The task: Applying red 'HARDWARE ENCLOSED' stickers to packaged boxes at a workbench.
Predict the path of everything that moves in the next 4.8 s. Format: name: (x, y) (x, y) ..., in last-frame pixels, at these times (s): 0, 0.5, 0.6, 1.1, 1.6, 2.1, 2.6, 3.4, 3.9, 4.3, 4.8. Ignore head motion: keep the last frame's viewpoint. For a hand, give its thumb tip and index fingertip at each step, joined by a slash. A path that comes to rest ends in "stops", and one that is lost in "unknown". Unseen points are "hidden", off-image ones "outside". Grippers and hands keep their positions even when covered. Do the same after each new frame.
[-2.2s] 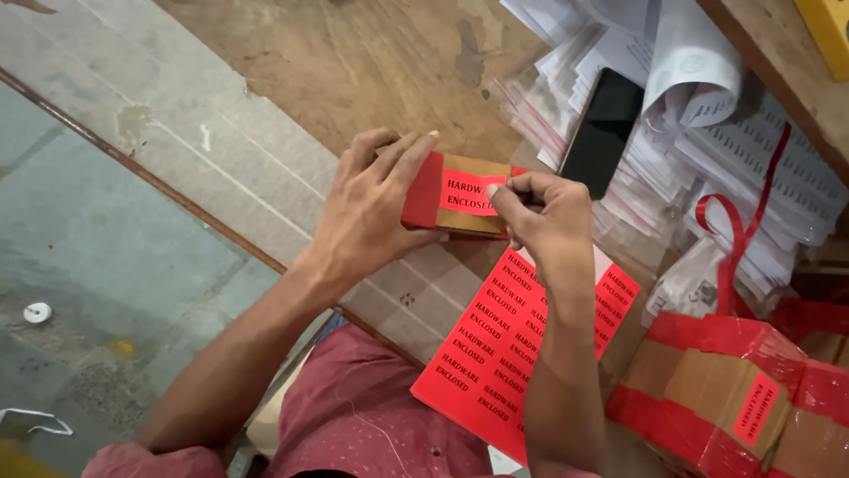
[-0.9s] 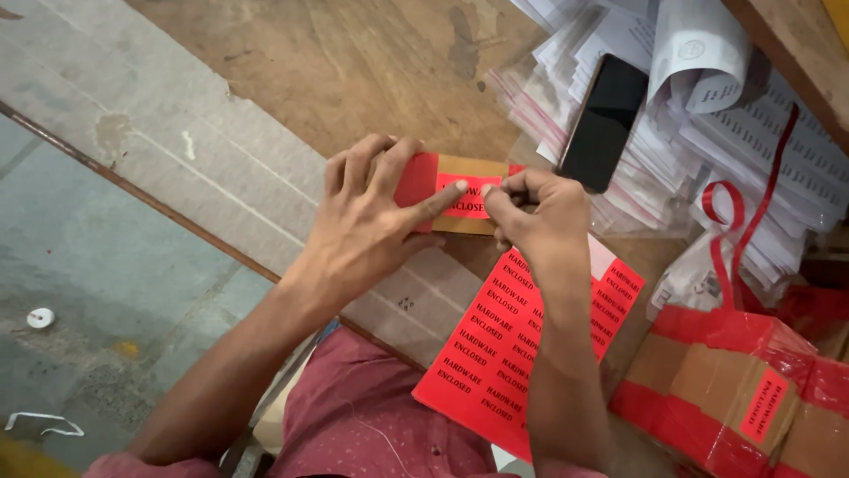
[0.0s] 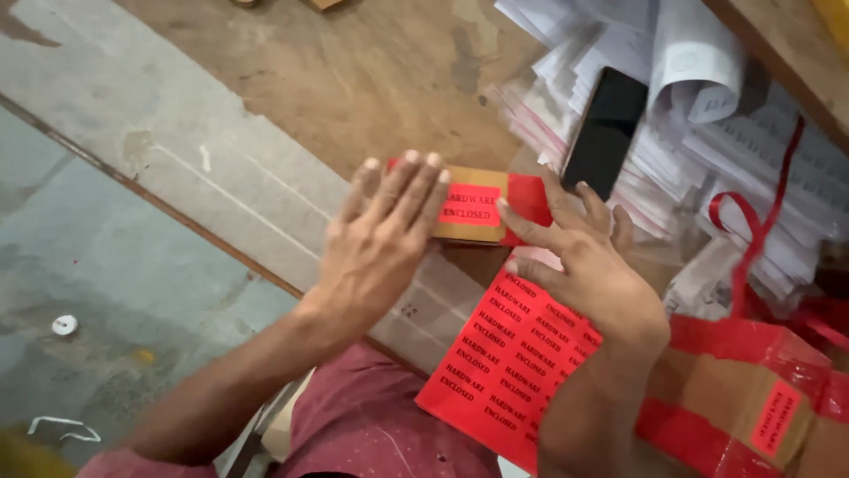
small cardboard box with red tape: (467, 204) (460, 199) (461, 200) (389, 99) (379, 16) (410, 32) stops
sheet of red stickers: (517, 356) (517, 356) (517, 356) (517, 356) (517, 356) (517, 356) (533, 333) (515, 336) (518, 340) (513, 344) (513, 346)
red HARDWARE ENCLOSED sticker: (468, 206) (452, 198) (454, 202) (416, 112) (370, 3) (411, 12) stops
red HARDWARE ENCLOSED sticker: hidden hidden hidden hidden hidden hidden hidden (644, 312) (647, 309) (661, 317) (697, 334)
left hand: (431, 237)/(451, 176) (416, 235)/(440, 169) (417, 242)/(440, 170) (372, 157)/(360, 115) (386, 87)/(357, 25) (469, 193)/(480, 130) (534, 333)/(573, 278) (613, 316)/(653, 274) (631, 289)/(658, 271) (631, 285)/(664, 274) (621, 281)/(666, 262)
right hand: (511, 266)/(505, 214) (514, 284)/(485, 217) (517, 283)/(488, 220) (550, 255)/(635, 137) (580, 275)/(655, 175) (666, 304)/(684, 246) (662, 299)/(679, 257) (631, 324)/(680, 309) (659, 324)/(677, 298) (658, 323)/(670, 297) (660, 336)/(672, 330)

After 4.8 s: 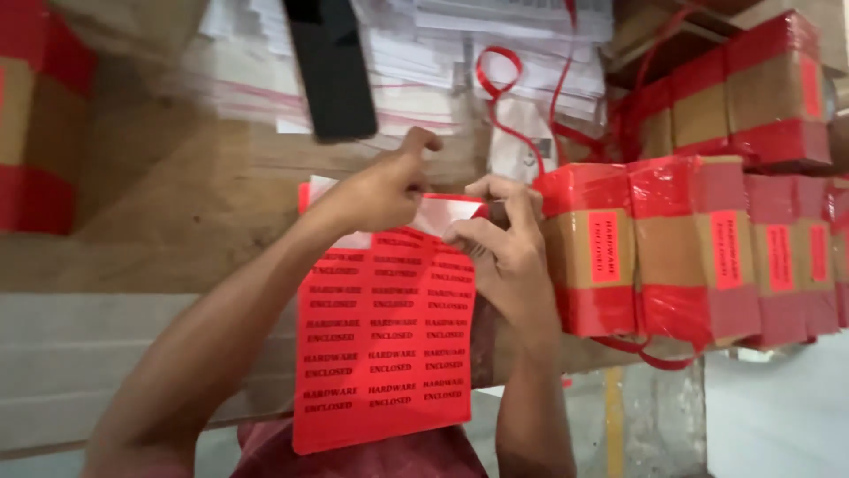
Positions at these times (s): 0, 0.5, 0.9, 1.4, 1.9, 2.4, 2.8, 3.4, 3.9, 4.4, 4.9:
small cardboard box with red tape: hidden hidden hidden outside outside outside (430, 44) (180, 281) (222, 258) stops
sheet of red stickers: (387, 316) (391, 311) (395, 305) (394, 322) (393, 286) stops
red HARDWARE ENCLOSED sticker: (478, 212) (475, 219) (514, 200) outside outside (838, 318) (791, 174) (161, 319) (126, 332) (163, 304) (162, 311)
left hand: (419, 199)/(441, 155) (407, 218)/(435, 163) (436, 276)/(459, 251) (442, 261)/(465, 249) outside outside outside outside/(25, 311) (137, 359)/(17, 325) (104, 349)/outside (99, 416)/(52, 404)
right hand: (456, 234)/(454, 226) (480, 219)/(481, 212) (519, 200)/(535, 184) outside outside outside (820, 226)/outside (136, 327)/(5, 304) (119, 352)/outside (164, 289)/(167, 274) (167, 285)/(177, 273)

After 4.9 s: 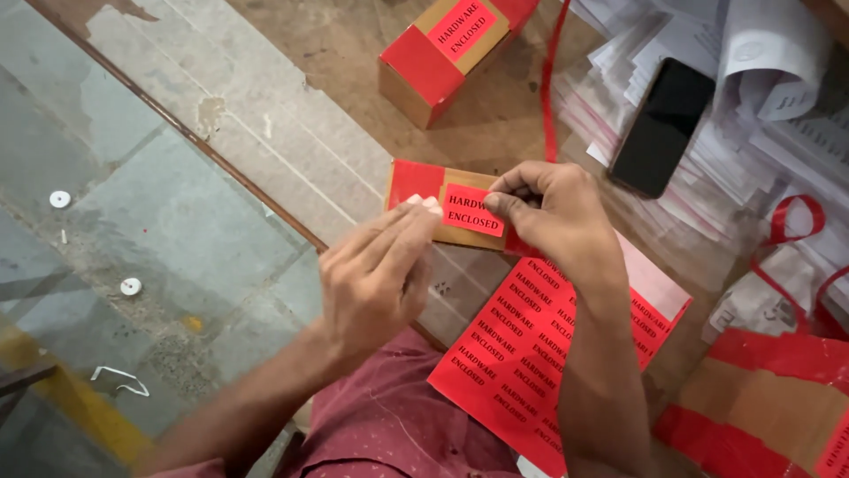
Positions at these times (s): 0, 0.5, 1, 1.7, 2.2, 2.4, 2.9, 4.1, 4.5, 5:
small cardboard box with red tape: (467, 208) (467, 208) (467, 208) (467, 208) (313, 178) (242, 15) outside stops
sheet of red stickers: (554, 345) (554, 345) (554, 345) (554, 345) (554, 345) (554, 345) (554, 345) (528, 348) (546, 353) (560, 357)
red HARDWARE ENCLOSED sticker: (474, 210) (476, 208) (489, 199) (457, 213) (294, 174) outside outside stops
red HARDWARE ENCLOSED sticker: hidden hidden hidden (598, 276) (598, 276) (598, 276) (598, 276) (603, 305) (634, 322) (637, 327)
left hand: (418, 235)/(430, 207) (464, 252)/(478, 207) (477, 252)/(492, 206) (453, 274)/(491, 233) (284, 254)/(223, 160) (257, 112)/(140, 1) (396, 128)/(417, 74) (573, 268)/(601, 240) (591, 293)/(610, 216) (621, 304)/(638, 188)
right hand: (487, 198)/(493, 196) (492, 200)/(495, 193) (506, 205)/(514, 163) (554, 205)/(623, 110) (616, 207)/(705, 103) (618, 204)/(712, 99) (651, 229)/(739, 129) (577, 307)/(600, 272) (602, 312)/(632, 283) (614, 318)/(638, 311)

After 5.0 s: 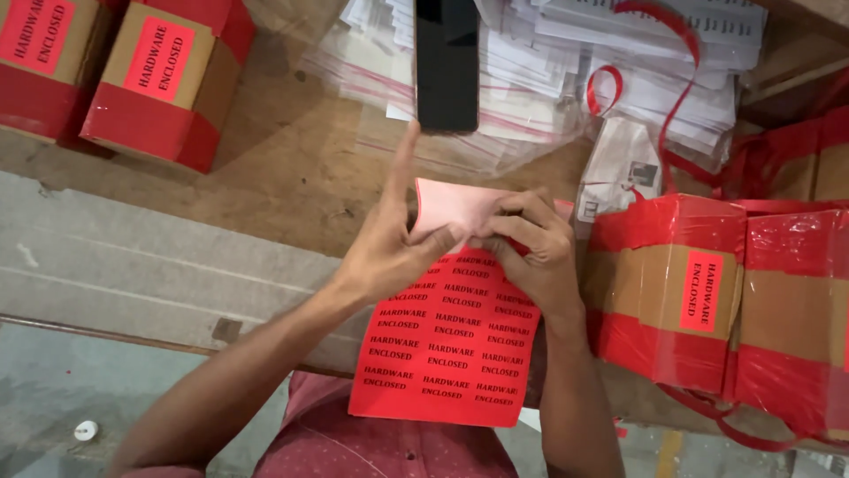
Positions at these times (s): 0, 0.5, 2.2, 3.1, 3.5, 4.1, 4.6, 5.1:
small cardboard box with red tape: hidden hidden hidden (307, 231) (299, 240) (296, 248) stops
sheet of red stickers: (454, 305) (447, 296) (417, 334) stops
red HARDWARE ENCLOSED sticker: (488, 239) (515, 218) outside (612, 122) (331, 243) (311, 244) (304, 246) (299, 243)
left hand: (460, 231)/(404, 124) (431, 213)/(389, 120) unknown
right hand: (476, 240)/(483, 223) (520, 215)/(534, 209) outside (531, 185)/(555, 117) (320, 226)/(291, 184) (325, 233)/(274, 189) (332, 232)/(266, 176) (335, 230)/(269, 162)

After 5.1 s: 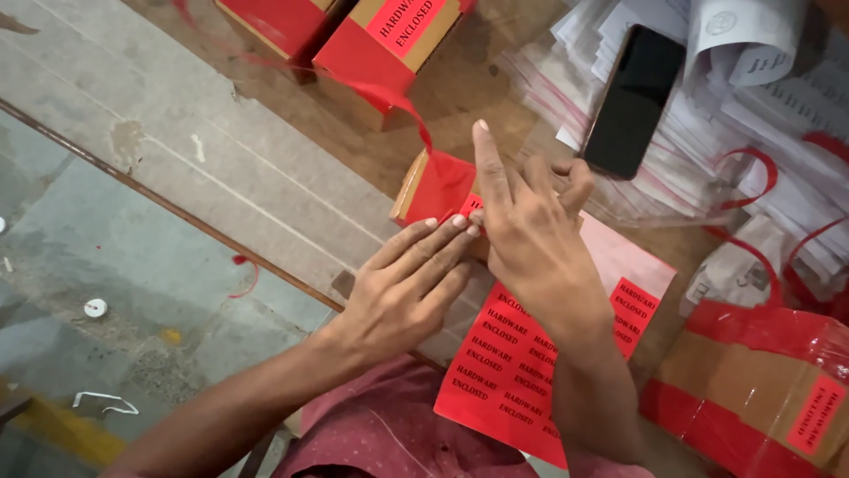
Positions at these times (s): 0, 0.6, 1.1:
left hand: (448, 272)/(463, 258) (458, 270)/(455, 262) (496, 280)/(523, 236)
right hand: (494, 210)/(487, 126) (500, 220)/(492, 128) (553, 241)/(632, 119)

